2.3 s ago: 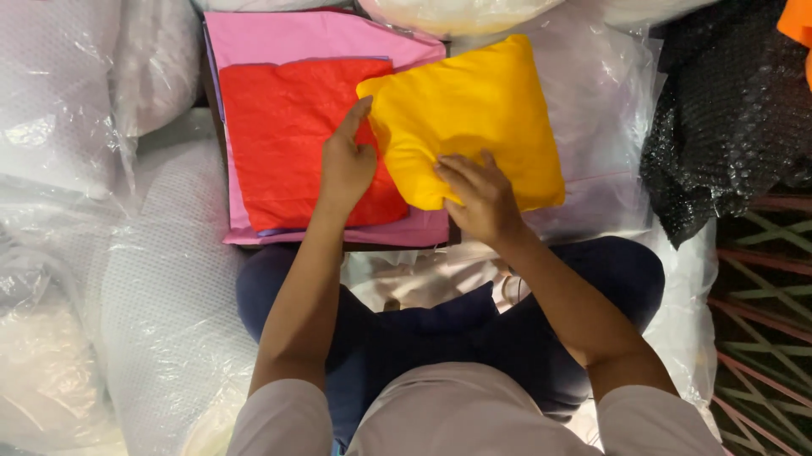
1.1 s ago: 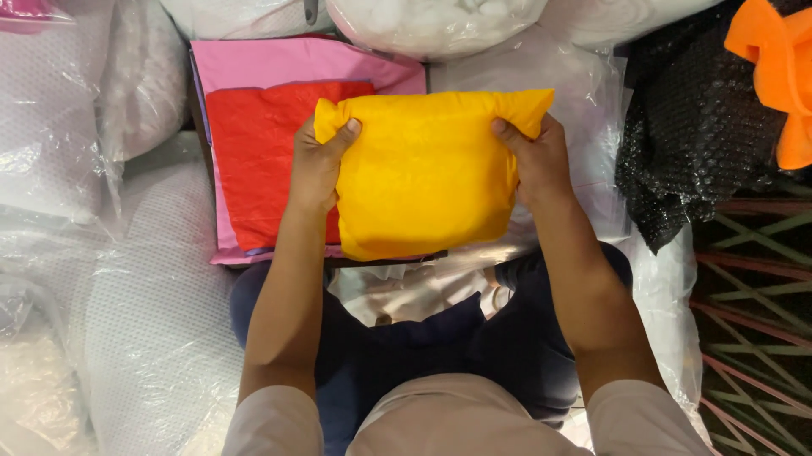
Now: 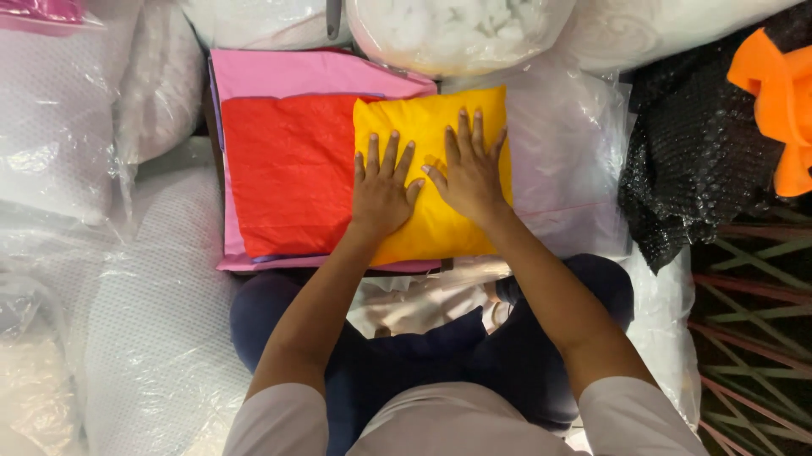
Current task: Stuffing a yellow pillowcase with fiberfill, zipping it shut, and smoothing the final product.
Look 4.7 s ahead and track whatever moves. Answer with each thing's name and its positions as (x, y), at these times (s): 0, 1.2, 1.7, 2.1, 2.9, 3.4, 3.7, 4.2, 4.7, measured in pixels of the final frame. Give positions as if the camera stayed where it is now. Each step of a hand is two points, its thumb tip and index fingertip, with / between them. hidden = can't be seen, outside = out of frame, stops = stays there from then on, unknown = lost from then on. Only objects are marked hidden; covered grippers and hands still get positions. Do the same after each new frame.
yellow pillow: (433, 175) (434, 169) (438, 162) (441, 160) (440, 166) (436, 163) (434, 169) (434, 164) (433, 158)
left hand: (422, 178)/(411, 140) (429, 184)/(432, 143) (429, 186)/(427, 149) (428, 188)/(426, 149) (432, 195)/(425, 159) (430, 149)/(423, 115) (426, 154)/(420, 122) (423, 150)/(416, 116) (423, 146)/(415, 110)
right hand: (426, 164)/(448, 128) (436, 188)/(441, 151) (438, 207)/(440, 171) (440, 202)/(441, 166) (436, 170)/(446, 131) (436, 150)/(446, 110) (447, 142)/(464, 107) (427, 173)/(444, 135) (428, 191)/(439, 150)

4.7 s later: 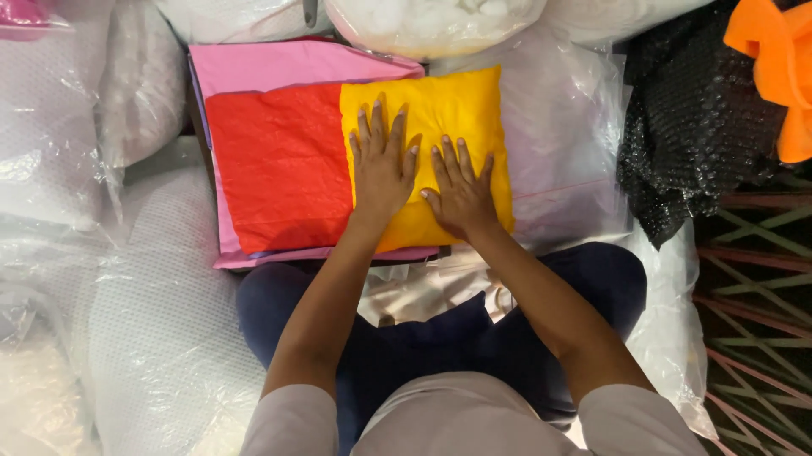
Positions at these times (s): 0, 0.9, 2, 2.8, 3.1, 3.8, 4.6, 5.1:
yellow pillow: (425, 158) (424, 159) (430, 157) (436, 162) (439, 162) (433, 133) (426, 135) (431, 144)
left hand: (414, 147)/(404, 110) (381, 168)/(370, 133) (415, 182)/(406, 143) (406, 139)/(394, 103) (407, 143)/(393, 104) (422, 188)/(417, 151) (395, 194)/(379, 158) (427, 200)/(417, 165)
right hand: (422, 192)/(432, 149) (447, 181)/(455, 145) (418, 195)/(416, 158) (449, 136)/(470, 95) (472, 127)/(486, 94) (511, 117)/(504, 105) (470, 137)/(506, 90) (442, 160)/(452, 121)

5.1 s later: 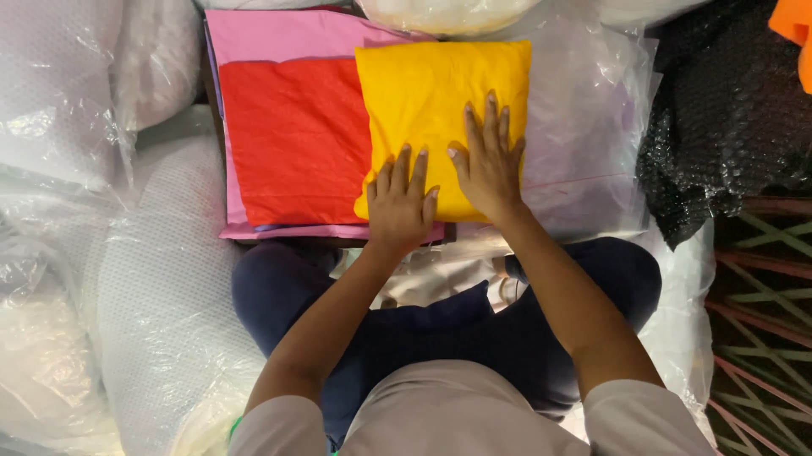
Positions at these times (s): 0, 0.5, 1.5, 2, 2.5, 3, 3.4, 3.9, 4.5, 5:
yellow pillow: (443, 130) (436, 132) (438, 156) (441, 164) (442, 160) (443, 161) (439, 157) (428, 131) stops
left hand: (435, 190)/(427, 152) (432, 175)/(427, 135) (413, 168)/(386, 125) (437, 172)/(431, 132) (437, 142)/(435, 106) (430, 141)/(427, 105) (378, 157)/(353, 127) (418, 170)/(411, 132) (421, 177)/(416, 140) (427, 178)/(433, 145)
right hand: (453, 149)/(467, 107) (433, 171)/(447, 130) (491, 164)/(508, 127) (444, 181)/(456, 143) (454, 131)/(460, 98) (445, 175)/(455, 139) (466, 156)/(493, 126) (439, 173)/(449, 135) (463, 166)/(470, 135) (435, 177)/(439, 142)

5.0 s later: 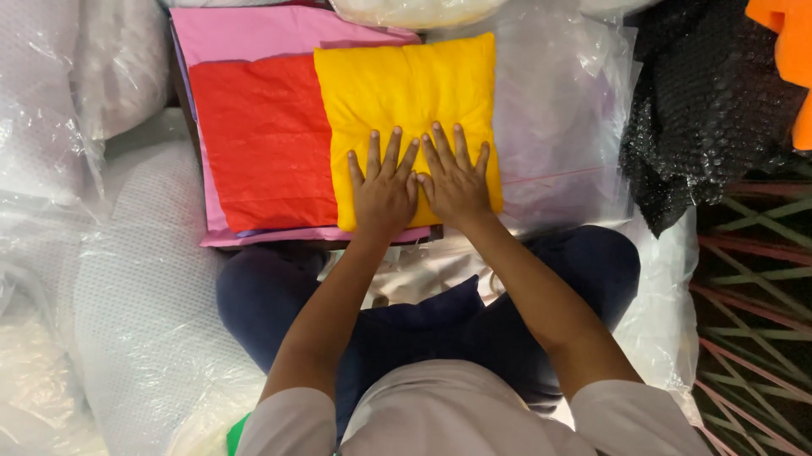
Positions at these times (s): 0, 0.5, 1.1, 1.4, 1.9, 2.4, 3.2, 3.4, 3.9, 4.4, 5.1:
yellow pillow: (410, 133) (419, 140) (423, 144) (415, 139) (424, 131) (426, 136) (431, 135) (430, 140) (429, 143) (429, 145) (443, 151)
orange cloth: (788, 43) (788, 43) (788, 43) (788, 43) (788, 43) (788, 43) (788, 43) (788, 43) (788, 43) (788, 43) outside
left hand: (413, 176)/(418, 142) (415, 110)/(407, 65) (408, 119)/(406, 82) (404, 119)/(400, 79) (418, 166)/(406, 130) (362, 143)/(330, 130) (384, 150)/(353, 121) (387, 152)/(354, 121) (392, 158)/(358, 109) (427, 180)/(424, 141) (378, 150)/(366, 125)
right hand: (421, 175)/(423, 140) (431, 121)/(431, 81) (434, 111)/(438, 77) (420, 161)/(425, 123) (432, 159)/(441, 119) (471, 139)/(486, 128) (484, 139)/(504, 103) (479, 145)/(506, 110) (449, 152)/(460, 111) (442, 155)/(454, 114) (809, 73)/outside

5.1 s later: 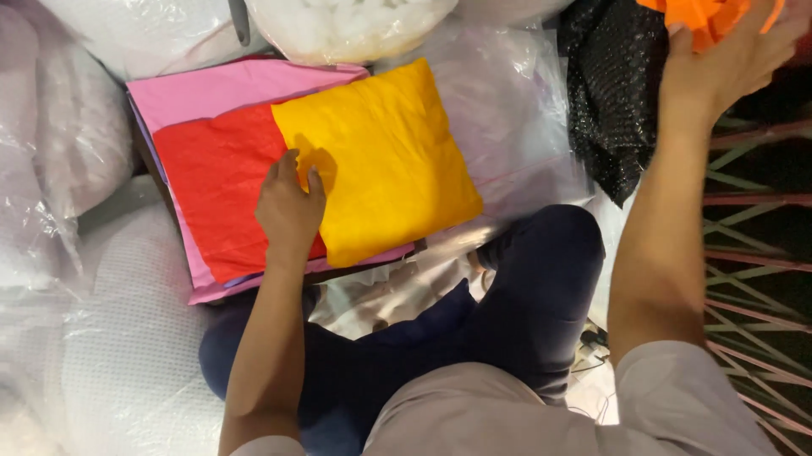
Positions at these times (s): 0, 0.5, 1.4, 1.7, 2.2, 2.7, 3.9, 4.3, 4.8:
yellow pillow: (377, 162) (365, 160) (369, 150) (367, 150) (368, 149) (367, 141) (375, 130) (363, 125) (354, 130)
orange cloth: (708, 15) (596, 144) (347, 178) (446, 88) (423, 94) (425, 92) (370, 144) (379, 151) (393, 160)
left hand: (312, 174)/(295, 152) (373, 189)/(362, 138) (329, 164)/(305, 156) (317, 159)/(304, 150) (314, 171)/(308, 146) (313, 166)/(309, 140) (338, 166)/(310, 140) (316, 162)/(291, 139) (321, 171)/(298, 147)
right hand: (694, 24)/outside (614, 118)/(616, 85) (402, 177)/(367, 161) (475, 99)/(476, 59) (458, 100)/(458, 65) (452, 95)/(456, 65) (433, 130)/(425, 104) (435, 172)/(406, 168) (435, 187)/(408, 177)

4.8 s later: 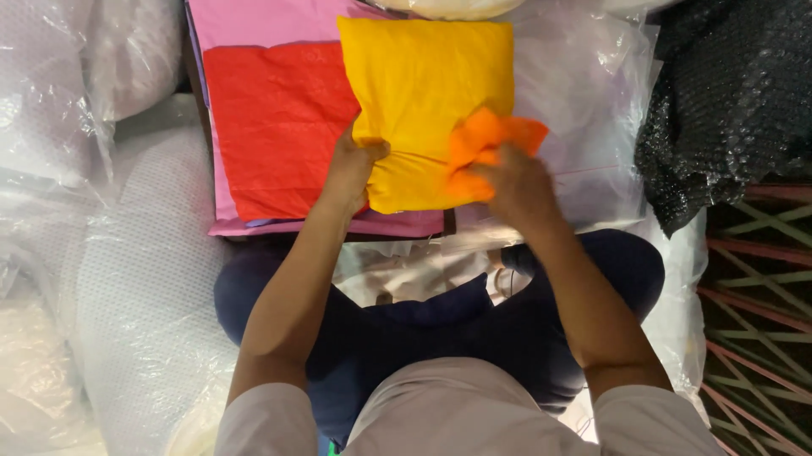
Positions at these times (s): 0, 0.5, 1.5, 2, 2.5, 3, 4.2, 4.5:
yellow pillow: (429, 111) (436, 132) (438, 184) (414, 153) (425, 132) (374, 145) (428, 154) (431, 166)
orange cloth: (485, 152) (445, 140) (442, 133) (513, 95) (547, 76) (472, 125) (507, 88) (448, 123)
left hand: (387, 146)/(368, 116) (411, 170)/(380, 118) (413, 177)/(404, 120) (379, 167)/(357, 101) (370, 138)/(352, 94) (294, 148)/(315, 96) (373, 173)/(378, 149) (377, 178)/(375, 146)
right hand: (495, 188)/(472, 172) (477, 174)/(470, 133) (449, 131)/(448, 119) (537, 120)/(540, 92) (538, 90)/(552, 82) (466, 145)/(498, 106) (513, 115)/(519, 84) (476, 126)/(464, 118)

